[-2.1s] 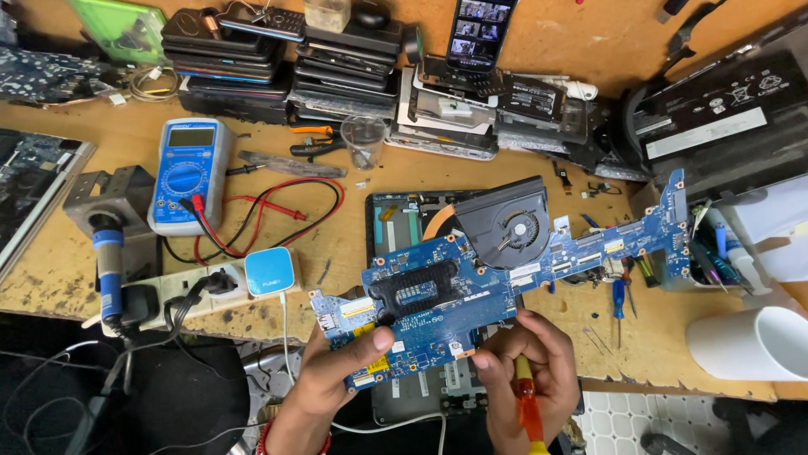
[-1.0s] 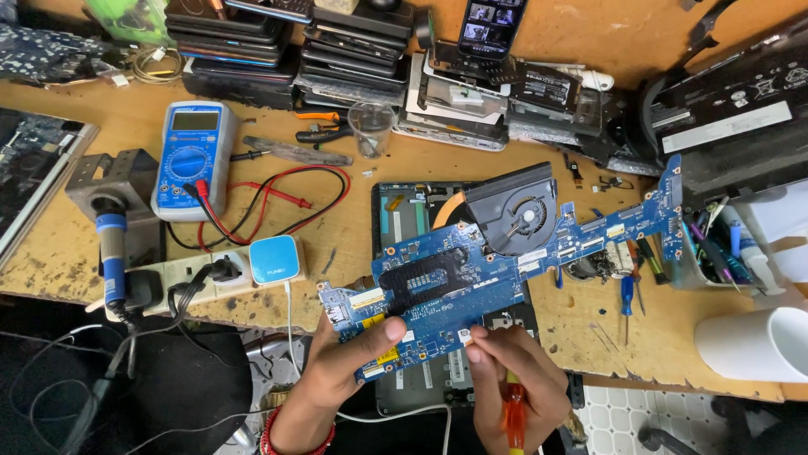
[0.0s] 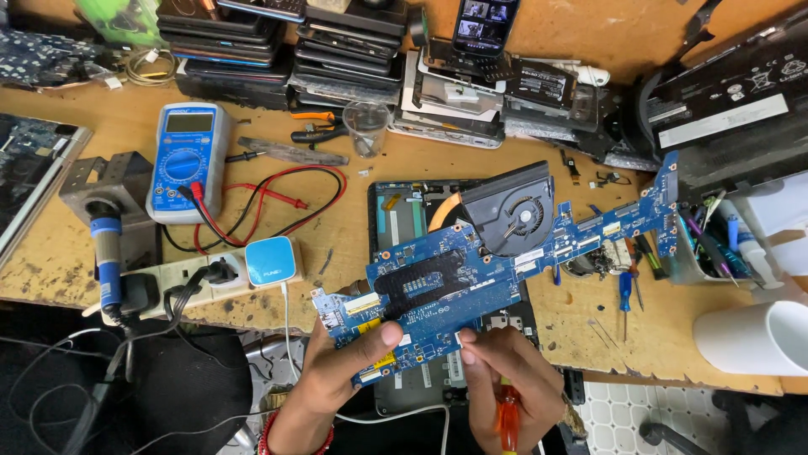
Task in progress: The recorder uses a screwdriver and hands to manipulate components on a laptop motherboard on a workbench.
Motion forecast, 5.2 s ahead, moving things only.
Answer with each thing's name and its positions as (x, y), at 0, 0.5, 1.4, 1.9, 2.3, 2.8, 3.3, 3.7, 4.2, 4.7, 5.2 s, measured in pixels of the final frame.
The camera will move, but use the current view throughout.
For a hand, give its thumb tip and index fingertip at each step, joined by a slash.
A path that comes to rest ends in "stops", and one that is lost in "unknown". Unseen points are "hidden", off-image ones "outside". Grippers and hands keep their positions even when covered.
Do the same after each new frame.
blue laptop motherboard with fan: (487, 270) (486, 274) (488, 275) (471, 258) (458, 247) (458, 240) (454, 235) (465, 232) (470, 256) (484, 264) (494, 263)
red and yellow screwdriver: (508, 407) (507, 411) (506, 406) (483, 400) (487, 391) (490, 387) (489, 386) (497, 388) (479, 380) (469, 374) (458, 387)
left hand: (389, 324)/(401, 283) (390, 326)/(404, 286) (391, 328)/(407, 290) (375, 317)/(392, 274) (365, 309)/(376, 259) (353, 301)/(378, 257) (325, 296)/(373, 255) (317, 295)/(371, 266) (324, 299)/(401, 273) (328, 293)/(406, 285) (326, 287)/(392, 270)
right hand: (465, 348)/(471, 329) (463, 352)/(467, 335) (461, 349)/(469, 326) (445, 345)/(455, 310) (444, 346)/(475, 303) (450, 345)/(473, 302) (449, 343)/(472, 298) (455, 346)/(480, 305) (467, 378)/(479, 368) (454, 370)/(482, 361) (446, 390)/(469, 387)

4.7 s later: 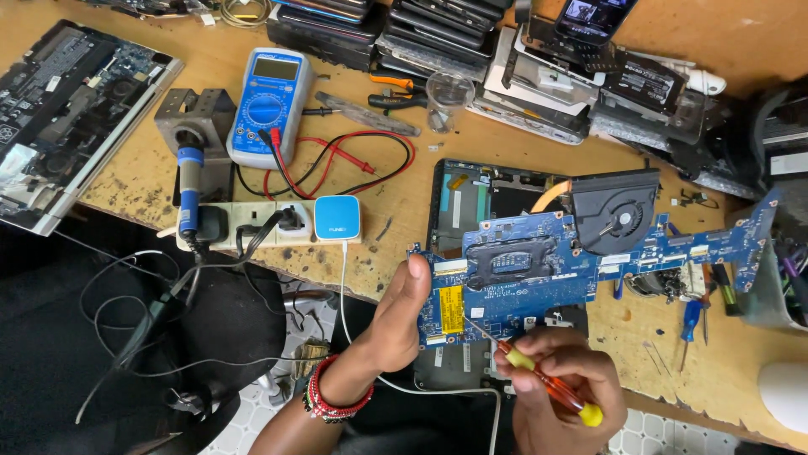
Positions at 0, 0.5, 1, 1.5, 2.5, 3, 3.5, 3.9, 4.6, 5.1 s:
blue laptop motherboard with fan: (577, 262) (583, 264) (585, 261) (587, 270) (578, 254) (583, 258) (589, 263) (590, 250) stops
red and yellow screwdriver: (533, 369) (519, 378) (531, 382) (544, 394) (532, 384) (530, 383) (534, 376) (554, 377) (545, 376) (544, 378)
left hand: (413, 260)/(482, 269) (405, 255)/(466, 251) (414, 264)/(488, 266) (413, 263)/(482, 261) (438, 295)/(508, 285) (436, 299)/(498, 285) (457, 304)/(506, 288) (494, 318)/(508, 273) (481, 299)/(496, 270) (480, 290)/(499, 265)
right hand: (518, 361)/(548, 359) (506, 379)/(532, 381) (518, 383)/(533, 380) (558, 407)/(560, 411) (517, 395)/(521, 379) (537, 387)/(530, 389) (534, 378)/(532, 371) (552, 383)/(551, 376) (546, 377)/(546, 368) (550, 387)/(544, 374)

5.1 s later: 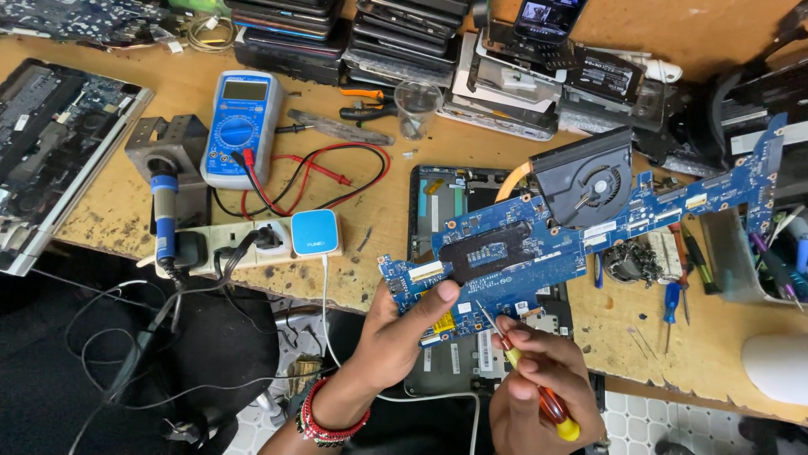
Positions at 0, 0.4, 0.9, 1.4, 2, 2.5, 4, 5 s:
blue laptop motherboard with fan: (555, 238) (555, 240) (559, 247) (563, 253) (557, 253) (553, 248) stops
red and yellow screwdriver: (521, 369) (519, 367) (523, 366) (528, 367) (529, 365) (528, 362) (525, 357) (529, 354)
right hand: (527, 377)/(522, 365) (523, 373)/(523, 361) (517, 367)/(521, 363) (516, 364)/(521, 360) (517, 365)/(526, 359) (517, 361)/(524, 355) (516, 357)/(524, 351) (517, 351)/(524, 346)

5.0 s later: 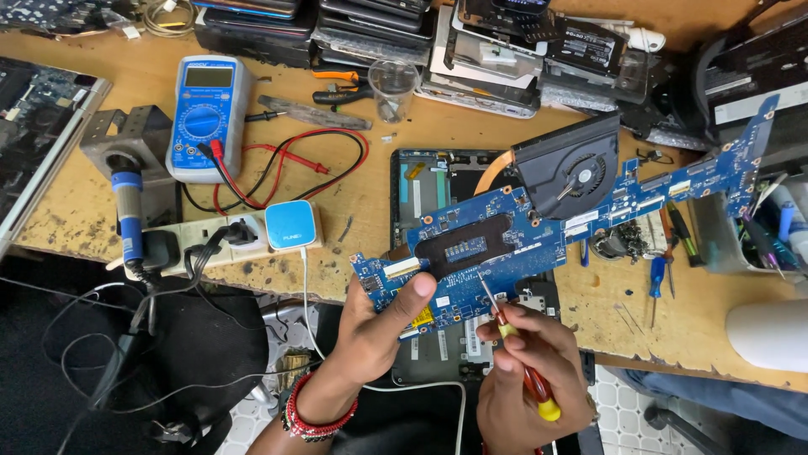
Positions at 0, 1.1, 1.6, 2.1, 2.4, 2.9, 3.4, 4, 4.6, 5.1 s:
blue laptop motherboard with fan: (535, 230) (538, 248) (537, 249) (535, 249) (538, 249) (537, 245) (536, 245) (537, 246) (541, 252) (529, 241)
red and yellow screwdriver: (516, 344) (536, 376) (536, 373) (535, 372) (541, 370) (539, 366) (538, 365) (538, 369) (547, 378) (628, 371)
left hand: (425, 282)/(447, 259) (410, 284)/(428, 247) (405, 289)/(423, 246) (406, 289)/(422, 242) (409, 290)/(423, 246) (409, 288)/(422, 243) (409, 288)/(423, 245) (410, 289)/(427, 247) (409, 291)/(423, 247) (398, 286)/(406, 235)
right hand: (504, 341)/(511, 335) (526, 384)/(542, 368) (529, 386)/(544, 369) (530, 381)/(543, 366) (534, 376)/(549, 364) (534, 371)/(548, 362) (537, 376)/(551, 364) (536, 379)/(550, 366) (548, 397)/(564, 377) (615, 365)/(632, 380)

